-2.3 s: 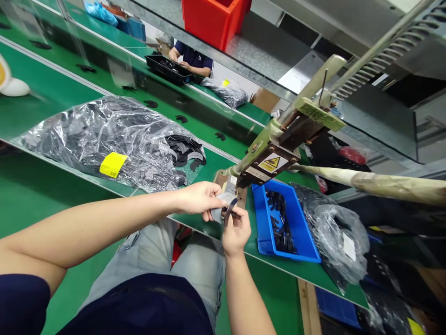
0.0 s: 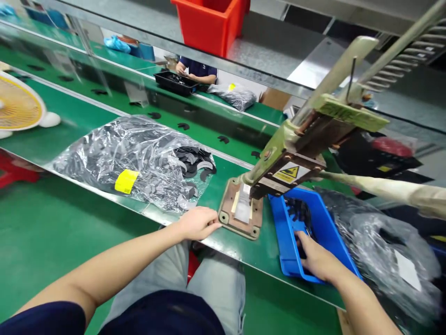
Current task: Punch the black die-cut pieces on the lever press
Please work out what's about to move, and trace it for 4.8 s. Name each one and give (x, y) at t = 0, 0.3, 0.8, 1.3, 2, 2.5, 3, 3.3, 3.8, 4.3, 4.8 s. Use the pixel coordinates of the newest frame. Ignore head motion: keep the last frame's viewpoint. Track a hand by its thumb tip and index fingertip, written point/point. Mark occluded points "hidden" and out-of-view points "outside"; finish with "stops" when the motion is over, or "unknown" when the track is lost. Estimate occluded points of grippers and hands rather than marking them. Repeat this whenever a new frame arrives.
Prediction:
tape-wrapped press lever: (390, 191) (390, 191) (390, 191) (390, 191) (390, 191) (390, 191) outside (340, 237) (329, 231) (329, 234) (330, 235)
thin black strip: hidden hidden (318, 237) (252, 253) (243, 254) (247, 242) (250, 205) (249, 205) hidden hidden hidden
black crescent die-cut piece: hidden hidden hidden hidden hidden hidden hidden hidden (210, 165) (217, 177) (243, 194)
left hand: (221, 226)/(214, 227) (220, 227)/(214, 227) (219, 226)/(213, 226) (237, 256)/(245, 243) (235, 255)/(239, 248) (239, 244)/(238, 233) (242, 201)/(243, 204) (243, 202)/(246, 205) (206, 168)/(210, 161) (223, 177)/(216, 177) (247, 201)/(240, 198)
right hand: (294, 258)/(290, 237) (299, 236)/(296, 234) (315, 235)/(316, 234) (259, 252)/(255, 248) (249, 250)/(246, 246) (248, 247)/(245, 232) outside (338, 274)/(332, 289) (312, 272)/(314, 282) (317, 275)/(314, 283) (319, 278)/(313, 284)

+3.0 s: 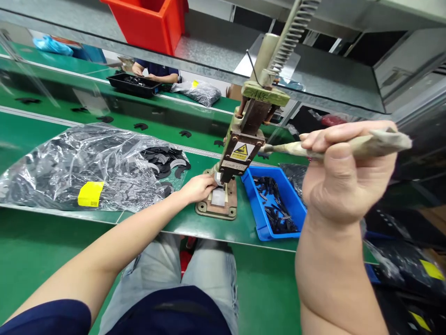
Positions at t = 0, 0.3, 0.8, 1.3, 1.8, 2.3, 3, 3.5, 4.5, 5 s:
tape-wrapped press lever: (334, 148) (275, 188) (272, 188) stops
black crescent die-cut piece: hidden hidden (182, 160) (189, 169) (216, 180) (217, 181) (216, 179) (219, 181) hidden hidden
left hand: (215, 186)/(217, 189) (216, 187)/(220, 189) (178, 164)/(182, 157) (194, 169)/(188, 170) (220, 186)/(214, 184) (224, 187)/(218, 185) (222, 185)/(218, 184) (220, 189)/(217, 186) (181, 171)/(178, 166) (181, 175)/(183, 170)
right hand: (353, 137)/(338, 135) (274, 213)/(273, 226) (264, 221)/(266, 229) (266, 222)/(266, 229) (266, 223)/(266, 230) (265, 220)/(266, 229) (265, 222)/(266, 228) (266, 223)/(266, 230) (264, 219)/(267, 227) (264, 219)/(266, 227)

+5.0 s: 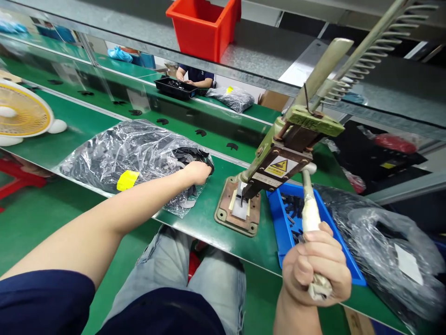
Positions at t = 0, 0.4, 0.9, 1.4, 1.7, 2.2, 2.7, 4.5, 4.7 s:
tape-wrapped press lever: (311, 219) (310, 219) (309, 217) (309, 217) (309, 217) (418, 183) (412, 185) stops
thin black strip: (242, 199) (242, 199) (242, 199) (242, 199) (242, 199) (240, 198) (236, 219) hidden hidden
black crescent die-cut piece: (210, 168) (223, 185) (231, 189) (235, 190) (235, 191) (234, 194) (228, 213) hidden hidden
left hand: (205, 179)/(207, 174) (218, 191)/(224, 187) (233, 192)/(230, 189) (239, 194)/(234, 194) (239, 196)/(235, 195) (241, 196)/(233, 197) (237, 215)/(224, 215) (221, 235)/(213, 239) (222, 236)/(214, 239)
right hand: (300, 254)/(302, 264) (302, 256)/(303, 265) (303, 257)/(304, 266) (304, 257)/(304, 265) (303, 256)/(304, 267) (384, 214)/(426, 198) (228, 216)/(229, 214) (324, 183)/(329, 179) (317, 202)/(320, 199)

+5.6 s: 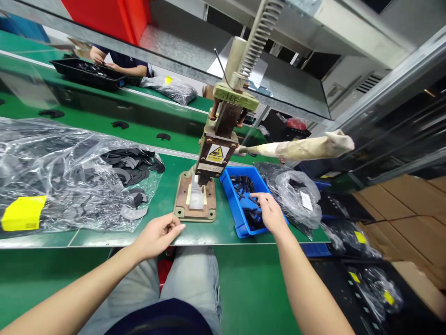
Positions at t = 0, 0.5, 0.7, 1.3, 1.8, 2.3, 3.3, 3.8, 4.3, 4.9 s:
tape-wrapped press lever: (298, 149) (298, 149) (298, 149) (298, 149) (298, 149) (296, 147) (247, 188) stops
thin black strip: hidden (202, 222) (197, 225) (196, 231) (193, 233) (197, 187) hidden hidden hidden hidden
black crescent die-cut piece: hidden hidden hidden hidden hidden hidden (161, 162) (161, 176) (173, 190) (194, 180)
left hand: (184, 227)/(178, 233) (199, 227)/(200, 225) (192, 225)/(191, 233) (189, 231)/(191, 237) (194, 235)/(191, 231) (194, 188)/(195, 189) (167, 168)/(157, 161) (154, 179)/(158, 176) (176, 186)/(170, 190) (200, 186)/(195, 184)
right hand: (259, 197)/(249, 197) (211, 220)/(200, 211) (202, 225)/(199, 221) (201, 230)/(198, 228) (197, 234)/(191, 229) (319, 151)/(310, 127) (241, 218)/(242, 225) stops

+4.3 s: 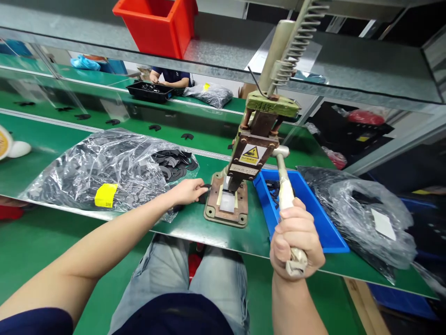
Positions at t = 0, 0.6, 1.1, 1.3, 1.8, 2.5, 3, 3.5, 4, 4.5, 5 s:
tape-wrapped press lever: (286, 197) (287, 197) (287, 195) (286, 195) (287, 196) (285, 196) (284, 196) (284, 196) (284, 196) (349, 136) (368, 150)
thin black strip: hidden hidden hidden (227, 191) (227, 191) (227, 191) (227, 191) (227, 191) (227, 191) (226, 189) (221, 213)
black crescent die-cut piece: (205, 192) (226, 183) (226, 184) hidden hidden hidden hidden hidden hidden hidden hidden
black crescent die-cut piece: hidden hidden hidden hidden (195, 161) (213, 185) (218, 182) (221, 183) (221, 185) (220, 187) (214, 207)
left hand: (208, 188)/(202, 191) (231, 191)/(227, 188) (231, 193)/(229, 189) (216, 182)/(216, 182) (197, 170)/(192, 162) (213, 189)/(203, 188) (222, 189)/(215, 186) (225, 188)/(218, 187) (224, 190)/(219, 188) (226, 188)/(217, 189) (220, 207)/(209, 207)
right hand: (277, 234)/(279, 241) (277, 235)/(278, 242) (278, 234)/(280, 242) (276, 233)/(280, 242) (279, 232)/(280, 241) (276, 232)/(279, 241) (277, 232)/(280, 241) (279, 233)/(280, 241) (278, 233)/(281, 242) (373, 176)/(394, 139) (218, 213)/(219, 208)

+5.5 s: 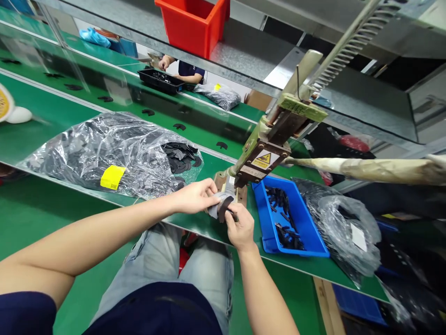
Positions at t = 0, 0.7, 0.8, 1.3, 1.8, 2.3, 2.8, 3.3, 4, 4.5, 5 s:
black crescent die-cut piece: (220, 204) (224, 217) (226, 220) (294, 179) (304, 182) hidden hidden hidden hidden hidden hidden
thin black strip: hidden hidden hidden hidden hidden hidden (283, 226) (291, 254) (237, 240) (227, 232) (210, 220)
left hand: (224, 201)/(215, 197) (230, 215)/(225, 219) (230, 217)/(224, 220) (211, 224)/(206, 227) (211, 224)/(205, 227) (212, 225)/(206, 227) (212, 224)/(204, 225) (213, 225)/(203, 225) (216, 222)/(205, 222) (213, 228)/(209, 222) (211, 222)/(214, 218)
right hand: (226, 213)/(225, 208) (234, 224)/(230, 218) (237, 225)/(233, 220) (295, 175)/(300, 172) (302, 182)/(304, 181) (270, 232)/(273, 226) (281, 225)/(284, 221) (305, 247)/(292, 241) (249, 235)/(242, 237) (237, 229)/(234, 232) (223, 215)/(221, 220)

